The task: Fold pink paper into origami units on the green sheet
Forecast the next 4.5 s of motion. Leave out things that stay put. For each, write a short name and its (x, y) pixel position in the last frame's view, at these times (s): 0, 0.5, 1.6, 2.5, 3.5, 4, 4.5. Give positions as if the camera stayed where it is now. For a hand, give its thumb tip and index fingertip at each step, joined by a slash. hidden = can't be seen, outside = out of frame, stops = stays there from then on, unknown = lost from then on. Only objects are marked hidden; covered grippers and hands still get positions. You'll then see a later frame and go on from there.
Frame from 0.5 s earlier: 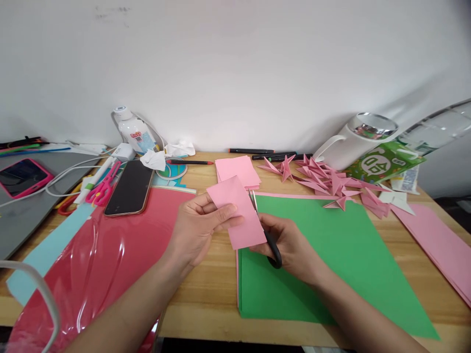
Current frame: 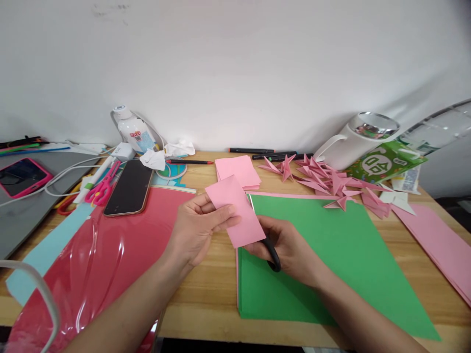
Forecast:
folded pink paper rectangle: (235, 211) (236, 210) (236, 213) (239, 217) (241, 218) (251, 234) (260, 248)
black-handled scissors: (263, 234) (264, 233) (264, 232) (263, 232) (265, 231) (283, 211) (289, 207)
left hand: (238, 206)/(231, 191) (239, 207)/(233, 193) (240, 208)/(235, 199) (240, 207)/(239, 201) (241, 209)/(241, 202) (251, 216)/(250, 226) (258, 220)/(258, 240)
right hand: (242, 249)/(236, 235) (240, 249)/(243, 240) (241, 251)/(249, 242) (245, 252)/(250, 242) (243, 248)/(255, 241) (258, 220)/(263, 205) (264, 217)/(271, 203)

